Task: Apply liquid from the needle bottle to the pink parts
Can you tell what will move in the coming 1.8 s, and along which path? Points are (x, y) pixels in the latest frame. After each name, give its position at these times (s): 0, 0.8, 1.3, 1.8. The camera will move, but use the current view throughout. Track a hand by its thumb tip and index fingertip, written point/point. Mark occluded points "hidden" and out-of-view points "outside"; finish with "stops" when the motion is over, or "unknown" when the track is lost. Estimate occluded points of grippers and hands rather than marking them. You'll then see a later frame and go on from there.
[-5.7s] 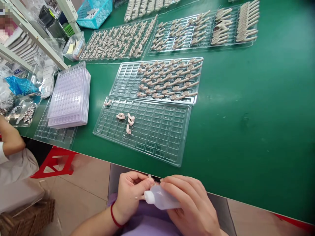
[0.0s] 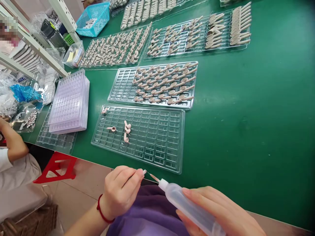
translucent needle bottle: (190, 207) (177, 211) (170, 213) (168, 209)
small pink earbud part: (144, 172) (144, 173) (151, 189) (151, 188)
left hand: (138, 175)/(145, 172) (137, 176)/(144, 172) (154, 190)/(155, 195) (155, 187)/(154, 193)

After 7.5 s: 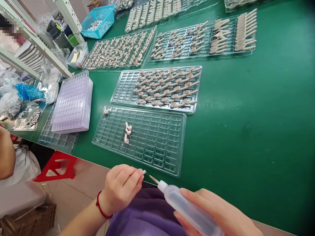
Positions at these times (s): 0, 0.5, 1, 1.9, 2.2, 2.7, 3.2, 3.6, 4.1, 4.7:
translucent needle bottle: (190, 210) (183, 217) (170, 210) (169, 208) (191, 225) (195, 227) (173, 217) (171, 214) (171, 212) (169, 210)
small pink earbud part: (144, 172) (154, 195) (153, 190) (153, 188) (154, 197) (153, 196) (157, 194) (156, 192) (158, 190) (157, 189)
left hand: (139, 176)/(143, 172) (155, 199)/(154, 199) (157, 191)/(153, 194) (158, 191)/(156, 195) (153, 202)/(156, 197) (150, 199)/(154, 195) (159, 197)/(162, 198) (160, 190)/(161, 197) (164, 192)/(161, 197) (160, 191)/(160, 195)
right hand: (184, 210)/(180, 192) (183, 210)/(177, 201) (176, 201)/(169, 202) (175, 199)/(169, 202) (179, 208)/(188, 210) (184, 210)/(190, 211) (177, 204)/(172, 207) (176, 203)/(170, 207) (176, 203)/(169, 204) (174, 201)/(169, 202)

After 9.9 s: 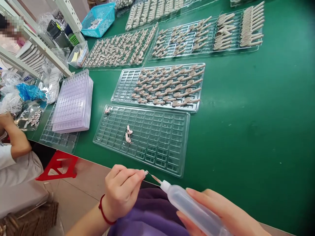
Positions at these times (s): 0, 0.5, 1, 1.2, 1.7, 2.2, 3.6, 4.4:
translucent needle bottle: hidden hidden (204, 226) (179, 227) (176, 217) (175, 215) (179, 225) (174, 223)
small pink earbud part: (145, 173) (145, 173) (151, 189) (156, 193) (158, 192) (158, 191) (157, 196) (158, 193)
left hand: (138, 174)/(146, 173) (138, 174)/(147, 173) (151, 190)/(152, 189) (159, 194)/(160, 196) (162, 192)/(162, 199) (162, 191)/(162, 195) (158, 199)/(161, 199) (161, 190)/(163, 197)

